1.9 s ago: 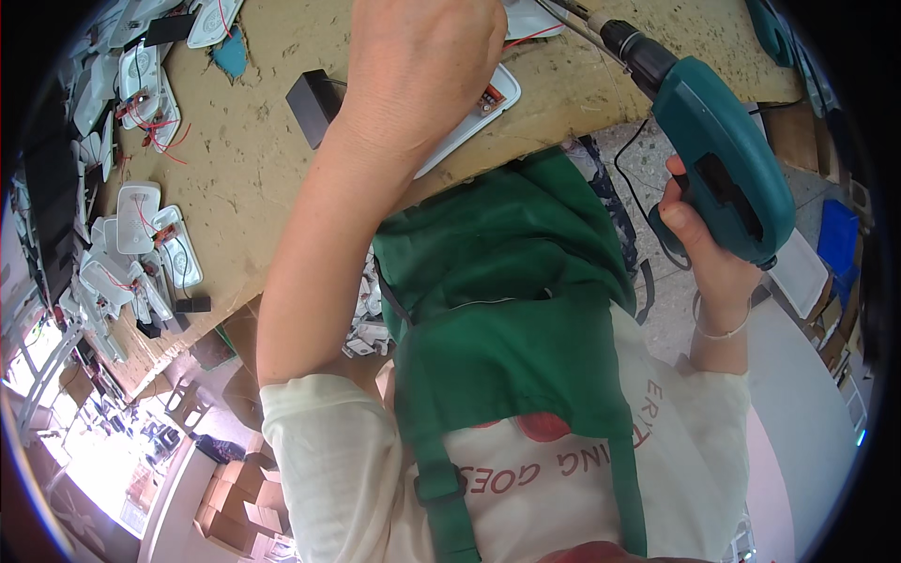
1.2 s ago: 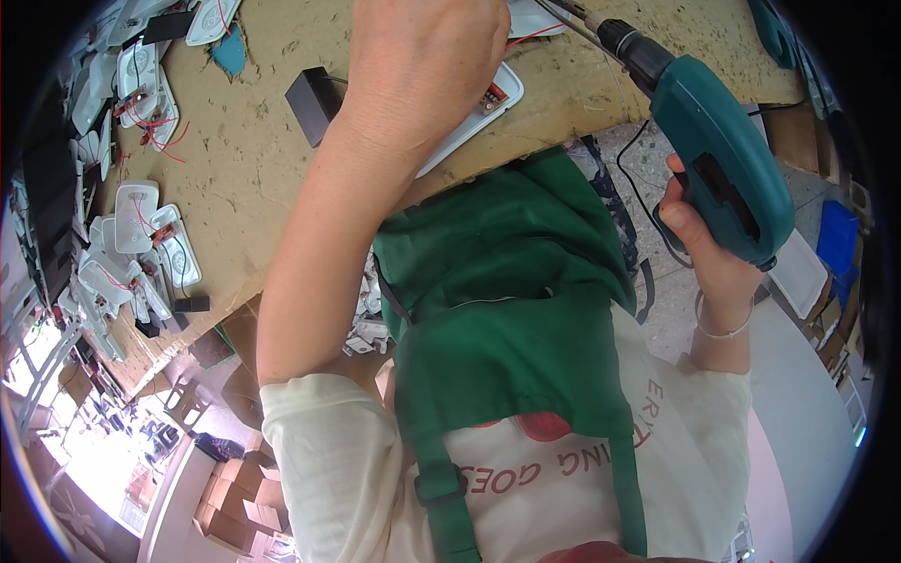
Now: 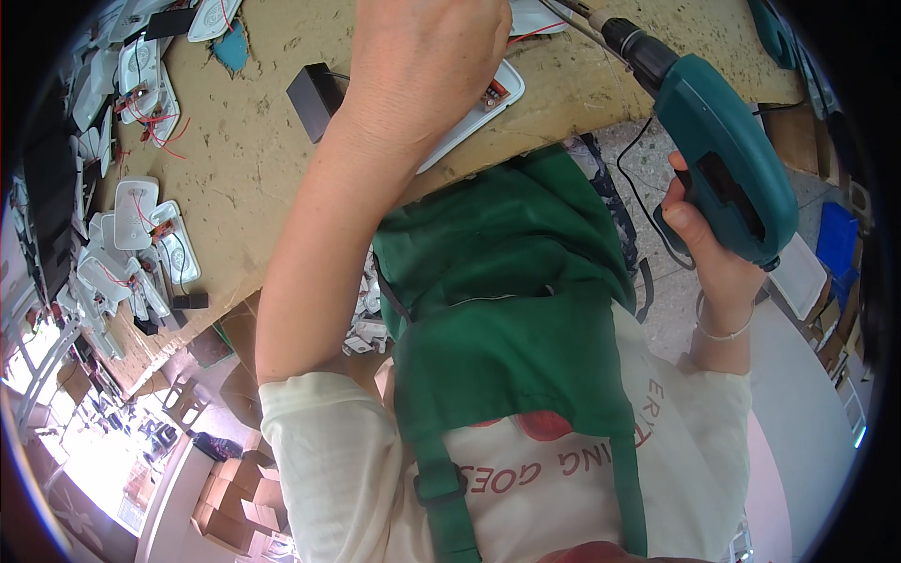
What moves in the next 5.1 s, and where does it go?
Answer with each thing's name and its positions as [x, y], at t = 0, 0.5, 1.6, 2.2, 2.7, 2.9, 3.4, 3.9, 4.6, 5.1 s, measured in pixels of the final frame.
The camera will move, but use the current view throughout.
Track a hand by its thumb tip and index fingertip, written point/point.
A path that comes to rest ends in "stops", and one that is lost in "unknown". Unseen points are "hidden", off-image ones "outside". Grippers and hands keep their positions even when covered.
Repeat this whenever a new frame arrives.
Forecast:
teal soldering gun: [717, 145] [744, 176] [733, 152] [720, 133] [718, 135] [724, 140] [723, 136] [718, 132] [715, 129] [724, 139]
right hand: [657, 206]/[682, 157] [683, 226]/[710, 162] [681, 208]/[706, 150] [667, 198]/[690, 148] [666, 201]/[689, 151] [669, 204]/[692, 157] [665, 199]/[690, 152] [666, 197]/[690, 154] [665, 197]/[690, 138] [668, 203]/[690, 162]

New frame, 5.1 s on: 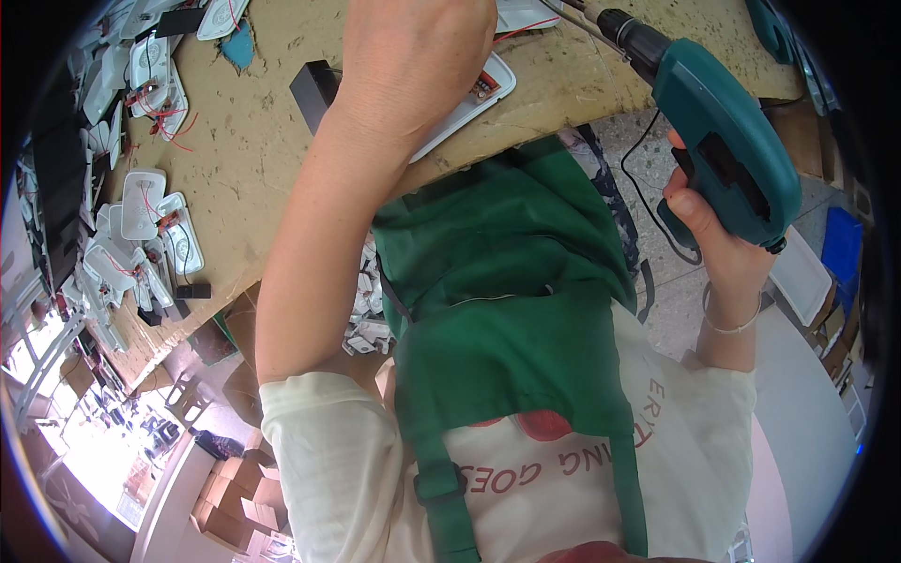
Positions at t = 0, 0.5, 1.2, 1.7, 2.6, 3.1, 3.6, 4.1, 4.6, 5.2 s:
teal soldering gun: [718, 129] [716, 133] [765, 178] [747, 145] [687, 94] [667, 69] [719, 172] [706, 146] [711, 132] [709, 125]
left hand: outside outside outside outside [520, 29]/[537, 11] [536, 30]/[545, 12] outside outside outside outside
right hand: [663, 194]/[685, 153] [662, 199]/[685, 158] [744, 240]/[735, 133] [766, 209]/[707, 108] [726, 106]/[634, 27] [701, 46]/[612, 1] [680, 232]/[693, 149] [651, 205]/[671, 157] [654, 194]/[673, 145] [655, 194]/[678, 157]

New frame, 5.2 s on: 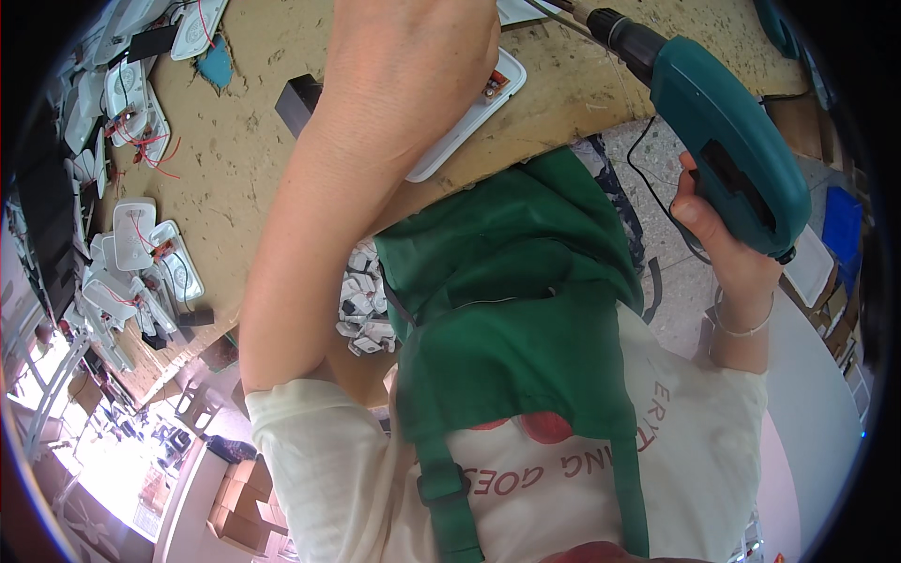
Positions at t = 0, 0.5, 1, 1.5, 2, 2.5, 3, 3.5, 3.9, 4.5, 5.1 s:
teal soldering gun: [722, 132] [729, 137] [730, 140] [724, 135] [725, 134] [731, 139] [724, 136] [735, 147] [729, 141] [726, 137] [718, 133]

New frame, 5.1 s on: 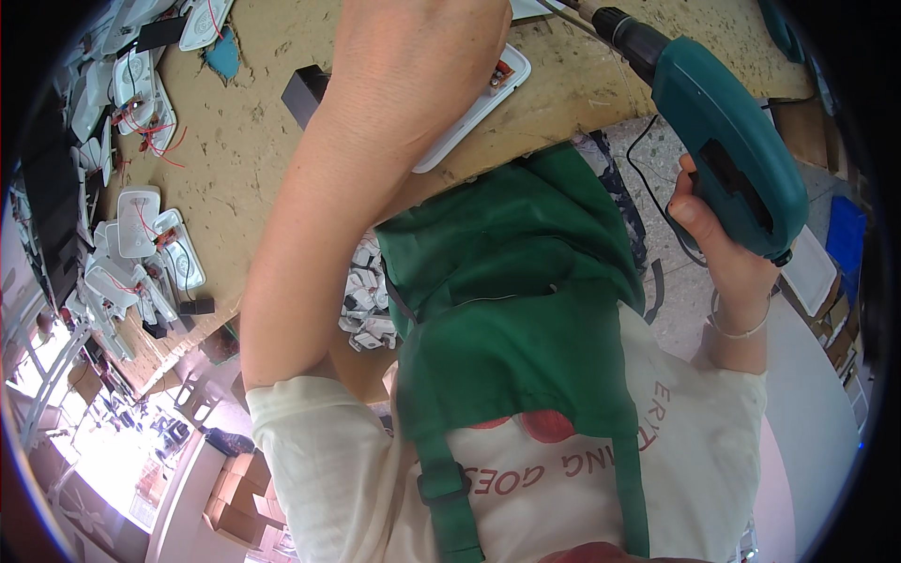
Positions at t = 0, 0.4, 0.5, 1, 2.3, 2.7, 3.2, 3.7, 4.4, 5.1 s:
teal soldering gun: [722, 132] [720, 133] [718, 133] [719, 134] [774, 197] [771, 172] [761, 149] [747, 106] [741, 79] outside
white plastic cover shell: [529, 6] [529, 6] [529, 5] [530, 4] outside [137, 137] [113, 266] [129, 251] stops
white housing with circuit board and battery: [477, 106] [477, 106] [477, 106] [477, 106] [443, 83] [196, 223] [159, 305] [160, 297] stops
bunch of white wired housings: hidden hidden hidden hidden hidden [107, 347] [107, 347] [85, 371] [145, 392] [341, 297]
left hand: outside outside outside outside outside [130, 175]/[138, 148] [119, 280]/[112, 278] [146, 267]/[89, 290] [145, 362]/[138, 349] [346, 302]/[347, 306]
right hand: [664, 200]/[687, 169] [662, 202]/[685, 172] [659, 207]/[682, 156] [660, 206]/[688, 133] [732, 250]/[748, 161] [733, 219]/[744, 132] [732, 197]/[730, 111] [716, 162]/[717, 76] [703, 153]/[701, 47] [723, 61]/outside

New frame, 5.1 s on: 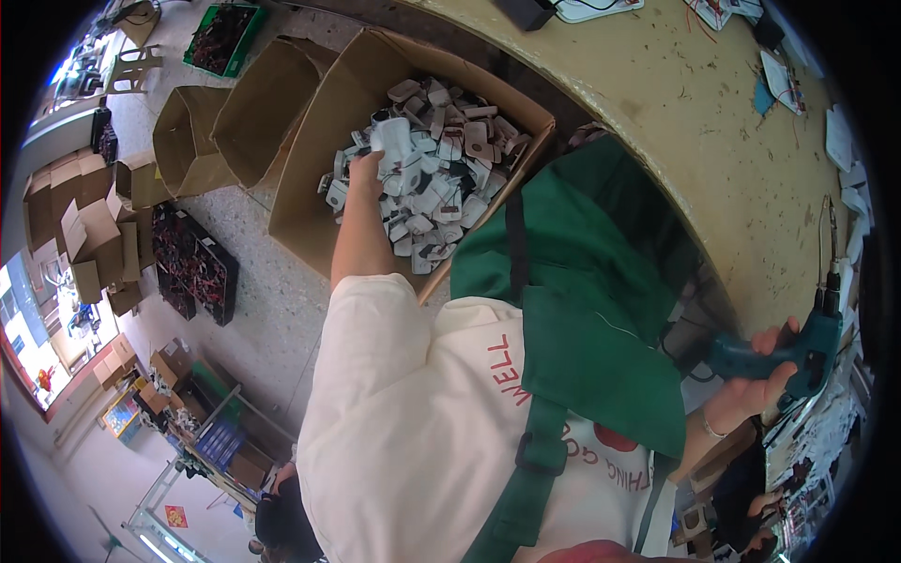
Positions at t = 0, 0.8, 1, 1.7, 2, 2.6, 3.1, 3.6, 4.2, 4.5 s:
teal soldering gun: [800, 349] [799, 321] [796, 320] [789, 311] [788, 307] [803, 309] [806, 305] [796, 309] [797, 313] [805, 308]
white plastic cover shell: outside outside outside outside outside [251, 96] hidden hidden hidden hidden
white housing with circuit board and battery: outside outside outside outside outside [285, 141] hidden hidden hidden hidden
white wired housing assembly: outside outside outside outside outside [275, 122] hidden hidden hidden hidden
white wired housing assembly: [584, 7] [584, 7] [584, 7] [584, 7] [584, 7] hidden hidden outside [493, 43] [327, 154]
right hand: [788, 377]/[789, 323] [786, 367]/[804, 295] [784, 364]/[799, 291] [779, 354]/[791, 281] [782, 351]/[791, 286] [795, 358]/[805, 281] [800, 353]/[807, 286] [788, 355]/[798, 277] [794, 360]/[802, 278] [799, 356]/[809, 279]

